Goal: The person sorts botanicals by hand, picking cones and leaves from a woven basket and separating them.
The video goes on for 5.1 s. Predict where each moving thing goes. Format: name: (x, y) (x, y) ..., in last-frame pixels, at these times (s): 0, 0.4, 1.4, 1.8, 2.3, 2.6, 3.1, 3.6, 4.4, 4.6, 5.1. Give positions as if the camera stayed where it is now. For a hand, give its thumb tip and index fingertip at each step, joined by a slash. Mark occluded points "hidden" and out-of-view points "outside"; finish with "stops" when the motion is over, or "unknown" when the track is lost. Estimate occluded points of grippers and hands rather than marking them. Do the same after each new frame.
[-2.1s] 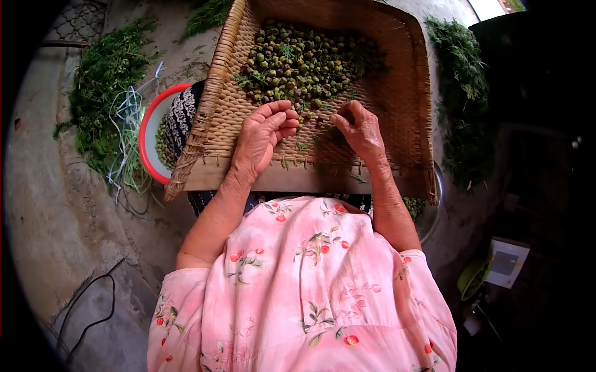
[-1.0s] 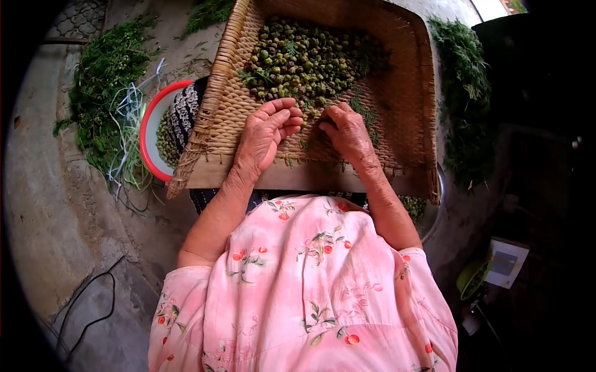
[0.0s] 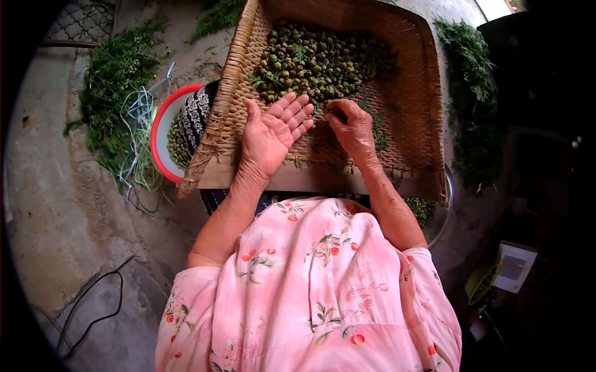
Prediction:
handful of small green cones: (339, 115) (356, 111) (340, 126) (335, 129) (336, 131) (338, 133) (457, 154) hidden hidden hidden hidden
left hand: (247, 98)/(296, 93) (249, 98)/(298, 93) (260, 96)/(302, 96) (276, 99)/(309, 103) (282, 101)/(311, 103) (284, 100)/(312, 103) (285, 100)/(309, 102) (286, 100)/(309, 102) (300, 113)/(308, 114) (294, 110)/(302, 120) (301, 110)/(306, 118)
right hand: (329, 115)/(329, 106) (370, 99)/(356, 92) (373, 104)/(332, 102) (367, 105)/(327, 104) (361, 106)/(333, 110) (345, 112)/(334, 112) (469, 137)/(461, 133) (477, 167)/(480, 161) (329, 122)/(302, 121) (328, 122)/(291, 123) (338, 119)/(289, 121)

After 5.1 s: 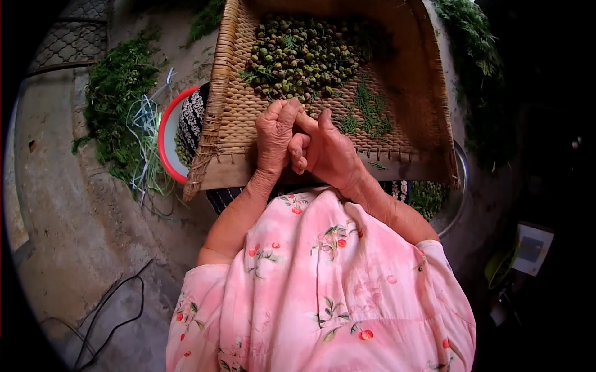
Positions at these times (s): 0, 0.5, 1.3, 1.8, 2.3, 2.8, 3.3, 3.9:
left hand: (294, 101)/(301, 108) (275, 96)/(288, 95) (251, 96)/(266, 92) (259, 93)/(273, 90) unknown
right hand: (333, 106)/(284, 113) (330, 122)/(327, 110) (291, 129)/(287, 96) (329, 110)/(332, 85) (343, 117)/(346, 98) (329, 129)/(334, 101) (375, 95)/(375, 87) (355, 72)/(354, 63)

